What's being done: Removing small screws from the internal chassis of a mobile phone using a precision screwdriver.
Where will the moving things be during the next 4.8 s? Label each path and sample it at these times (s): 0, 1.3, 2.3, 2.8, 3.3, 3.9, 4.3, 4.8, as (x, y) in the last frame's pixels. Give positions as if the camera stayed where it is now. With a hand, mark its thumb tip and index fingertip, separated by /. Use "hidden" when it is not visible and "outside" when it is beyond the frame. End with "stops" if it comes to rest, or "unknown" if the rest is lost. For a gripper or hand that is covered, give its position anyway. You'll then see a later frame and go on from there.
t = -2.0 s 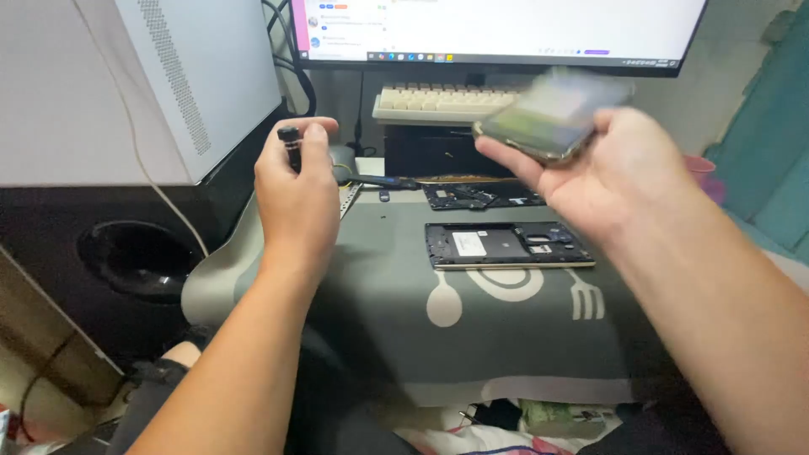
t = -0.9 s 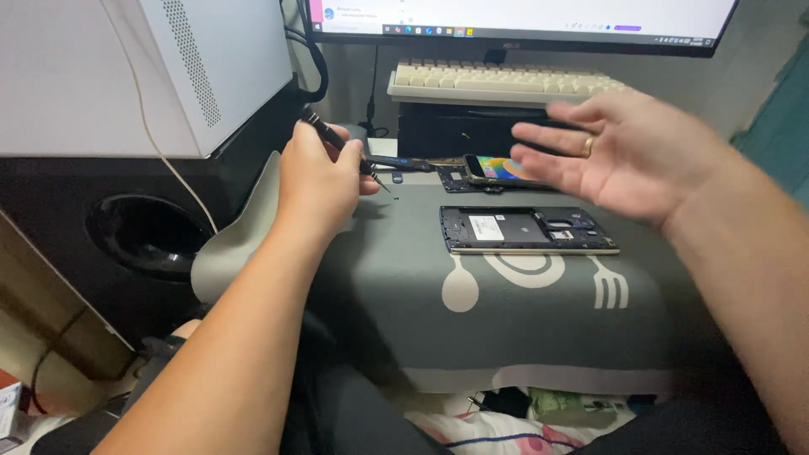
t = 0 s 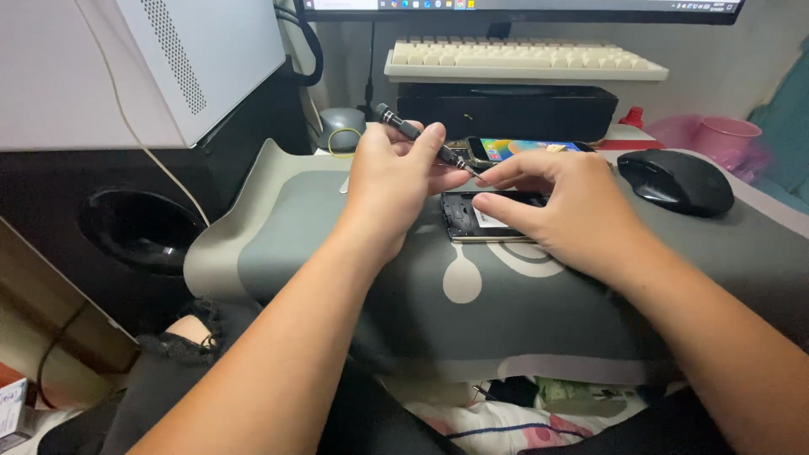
black precision screwdriver: (427, 140) (436, 139) (439, 137) (389, 122) (379, 118) (409, 133) (414, 135) (434, 129)
opened phone chassis: (521, 217) (521, 217) (521, 217) (556, 257) (512, 229) (511, 230) (512, 229) (511, 223)
left hand: (438, 125)/(423, 134) (452, 128)/(434, 126) (459, 128)/(434, 129) (400, 112)/(376, 98) (390, 114)/(349, 63) (418, 130)/(396, 59) (424, 136)/(407, 64) (431, 105)/(447, 64)
right hand: (478, 206)/(478, 188) (484, 202)/(486, 204) (481, 201)/(490, 201) (492, 215)/(513, 188) (561, 209)/(588, 188) (478, 255)/(464, 213) (477, 254)/(464, 212) (470, 244)/(460, 198)

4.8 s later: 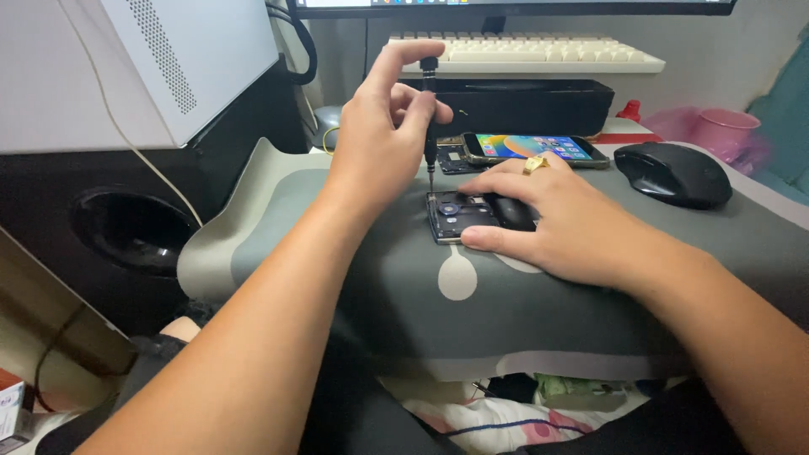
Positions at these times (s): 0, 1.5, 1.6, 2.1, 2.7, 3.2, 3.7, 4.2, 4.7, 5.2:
black precision screwdriver: (430, 123) (431, 122) (415, 116) (354, 124) (409, 126) (444, 136) (446, 135) (447, 133) (418, 113) (415, 124)
left hand: (426, 98)/(442, 56) (439, 115)/(439, 55) (420, 106)/(405, 41) (351, 108)/(335, 63) (404, 111)/(384, 66) (434, 119)/(414, 77) (439, 120)/(423, 76) (444, 117)/(426, 73) (426, 97)/(395, 42) (420, 106)/(399, 59)
right hand: (467, 238)/(457, 192) (467, 236)/(457, 198) (468, 236)/(457, 196) (474, 229)/(462, 195) (491, 199)/(488, 188) (492, 196)/(498, 191) (496, 194)/(500, 192) (493, 195)/(502, 195) (480, 214)/(478, 189) (479, 219)/(469, 198)

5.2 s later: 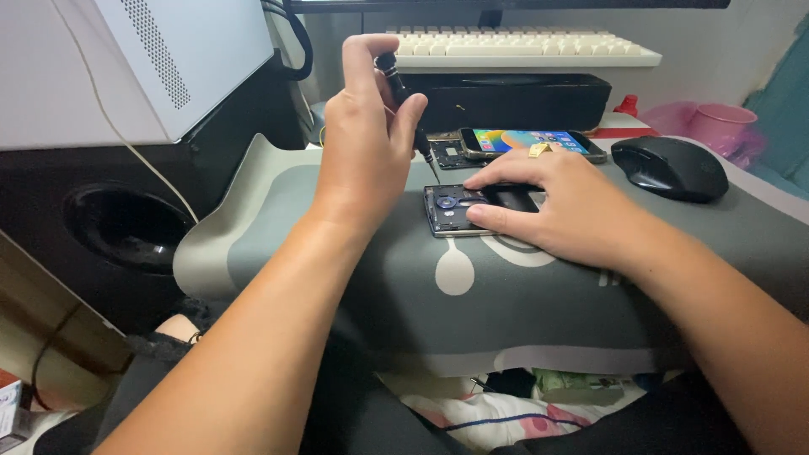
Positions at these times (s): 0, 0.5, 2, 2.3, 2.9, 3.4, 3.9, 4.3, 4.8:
black precision screwdriver: (411, 119) (424, 119) (439, 119) (440, 117) (436, 119) (429, 113) (375, 106) (382, 108) (385, 105)
opened phone chassis: (504, 210) (504, 209) (505, 209) (505, 209) (505, 210) (505, 210) (508, 209) (546, 241) (501, 217)
left hand: (415, 100)/(394, 53) (432, 104)/(423, 53) (451, 96)/(459, 51) (440, 95)/(457, 46) (443, 97)/(450, 46) (430, 106)/(432, 42) (376, 102)/(351, 38) (383, 103)/(355, 39) (387, 103)/(364, 38)
right hand: (475, 214)/(465, 193) (473, 214)/(465, 193) (475, 214)/(467, 192) (474, 213)/(467, 191) (474, 213)/(467, 194) (474, 212)/(466, 191) (490, 228)/(473, 182) (513, 215)/(498, 186) (491, 255)/(467, 196)

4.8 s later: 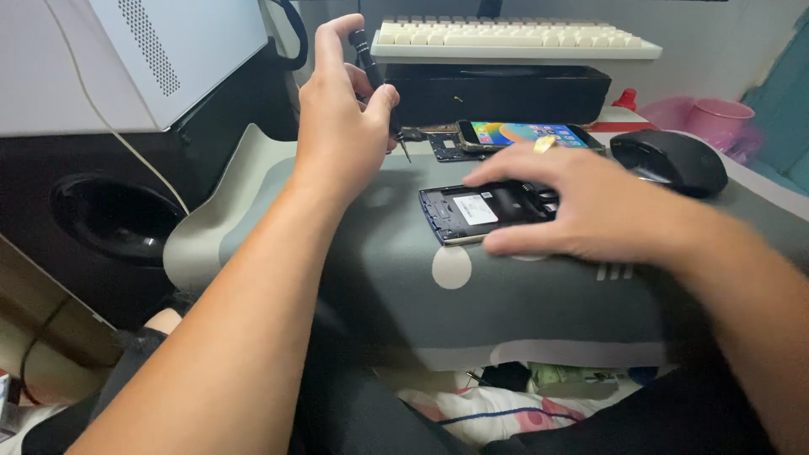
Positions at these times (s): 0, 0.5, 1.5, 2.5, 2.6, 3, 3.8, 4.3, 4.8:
black precision screwdriver: (383, 95) (411, 104) (436, 106) (432, 106) (433, 106) (431, 106) (400, 95) (379, 80) (442, 109)
opened phone chassis: (501, 210) (513, 198) stops
left hand: (385, 92)/(362, 24) (418, 103)/(401, 37) (452, 109)/(453, 38) (421, 94)/(444, 30) (432, 95)/(443, 32) (422, 104)/(440, 29) (412, 106)/(399, 75) (397, 82)/(370, 75) (451, 124)/(434, 40)
right hand: (489, 248)/(466, 189) (484, 221)/(473, 178) stops

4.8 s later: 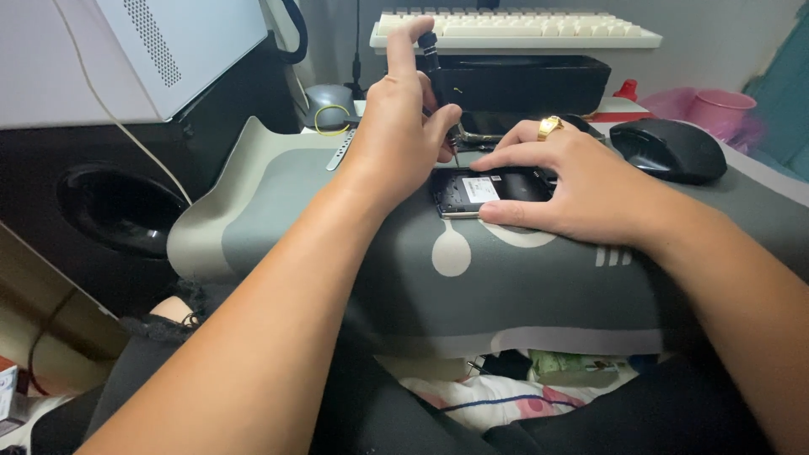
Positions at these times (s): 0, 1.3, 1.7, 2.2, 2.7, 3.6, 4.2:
black precision screwdriver: (441, 99) (457, 96) (454, 96) (458, 94) (426, 79) (394, 78) (410, 79)
left hand: (450, 113)/(433, 29) (453, 106)/(465, 21) (457, 107)/(456, 20) (455, 112)/(465, 18) (441, 97)/(411, 29) (408, 83)/(382, 70) (423, 95)/(387, 27)

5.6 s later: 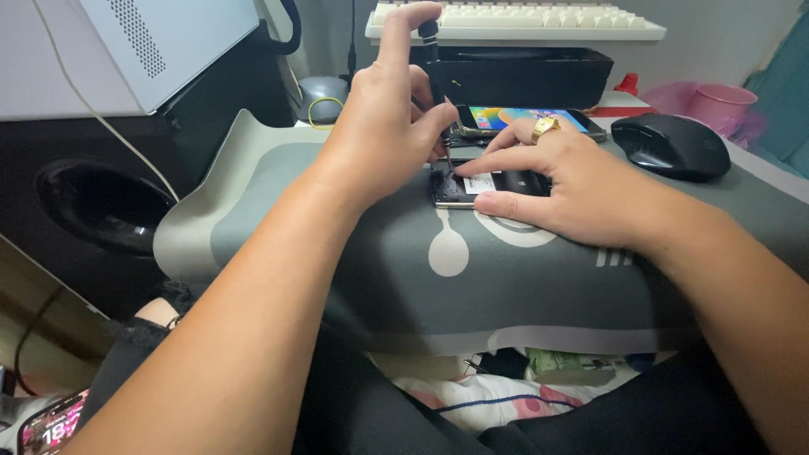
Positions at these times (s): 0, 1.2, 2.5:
black precision screwdriver: (437, 92) (450, 90) (375, 64)
left hand: (442, 116)/(440, 19) (453, 94)/(463, 16) (391, 71)/(366, 63)

